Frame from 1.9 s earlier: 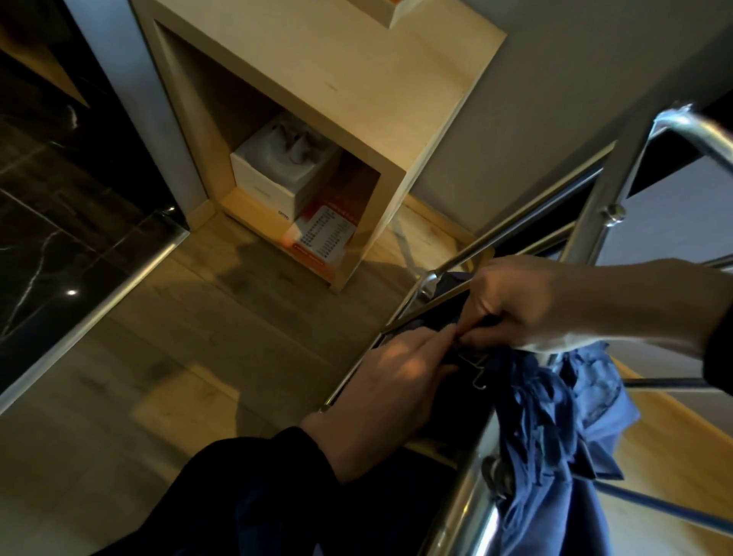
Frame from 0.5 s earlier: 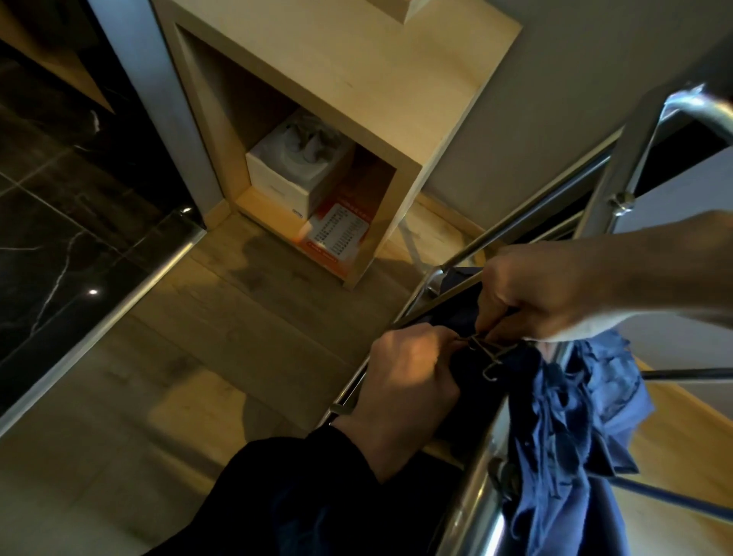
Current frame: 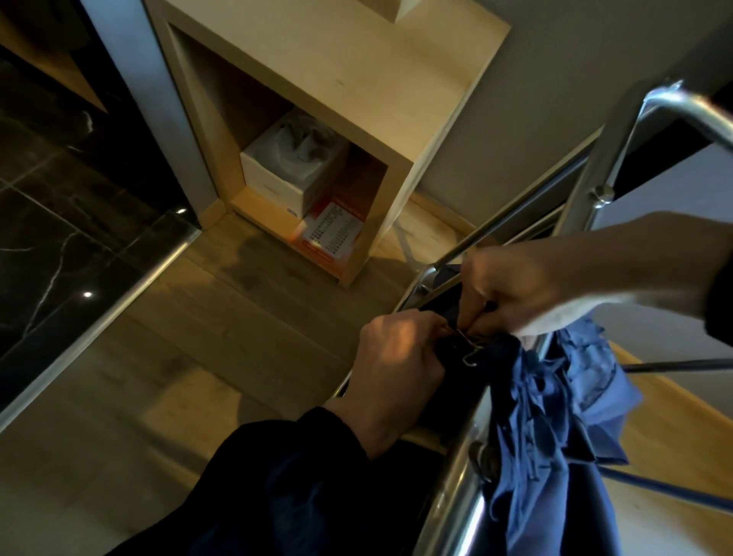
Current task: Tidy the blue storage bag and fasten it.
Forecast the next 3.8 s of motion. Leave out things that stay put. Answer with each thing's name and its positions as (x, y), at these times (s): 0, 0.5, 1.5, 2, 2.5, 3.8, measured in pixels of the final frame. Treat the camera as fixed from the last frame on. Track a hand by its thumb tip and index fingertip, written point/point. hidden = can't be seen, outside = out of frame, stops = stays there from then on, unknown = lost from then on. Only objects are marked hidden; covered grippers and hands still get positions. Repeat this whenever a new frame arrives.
blue fabric storage bag: (538, 430) (540, 433) (564, 490) (584, 527) outside (553, 503)
left hand: (441, 331)/(451, 335) (439, 331)/(441, 340) (581, 392)/(570, 274) (558, 392)/(569, 273) (605, 418)/(603, 329) (614, 383)/(592, 403)
right hand: (467, 333)/(505, 338) (458, 329)/(485, 340) (555, 467)/(560, 436) (551, 431)/(528, 467) (676, 409)/(725, 452) (576, 425)/(560, 435)

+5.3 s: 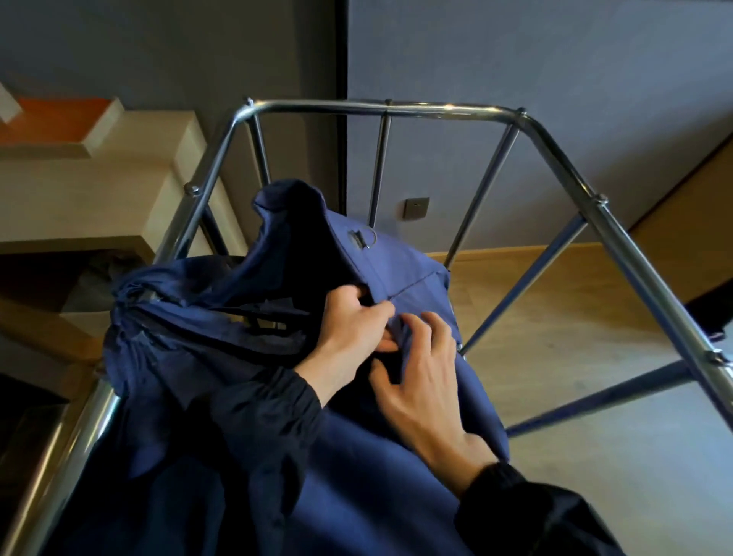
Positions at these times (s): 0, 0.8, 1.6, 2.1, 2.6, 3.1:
blue fabric storage bag: (315, 373) (311, 363) (292, 377) (287, 384) (264, 391) (180, 369)
left hand: (387, 311)/(388, 312) (331, 297)/(340, 289) (399, 371)/(399, 345) (374, 343)/(379, 365) (261, 298)/(262, 325) (109, 258)/(108, 300)
right hand: (379, 363)/(395, 326) (394, 409)/(411, 375) (407, 334)/(397, 345) (423, 337)/(411, 342) (290, 320)/(292, 284) (141, 284)/(135, 284)

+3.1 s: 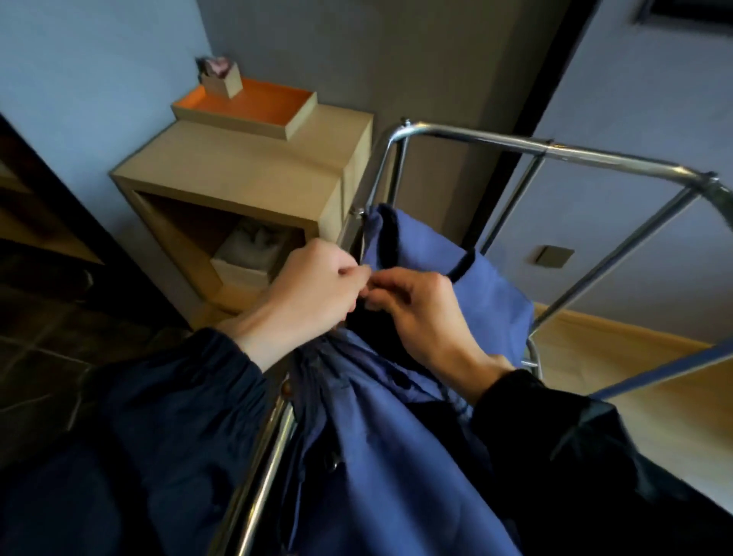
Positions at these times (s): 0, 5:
blue fabric storage bag: (395, 384) (301, 366)
left hand: (367, 262)/(359, 301) (233, 353)/(243, 351)
right hand: (373, 289)/(367, 287) (252, 326)/(270, 328)

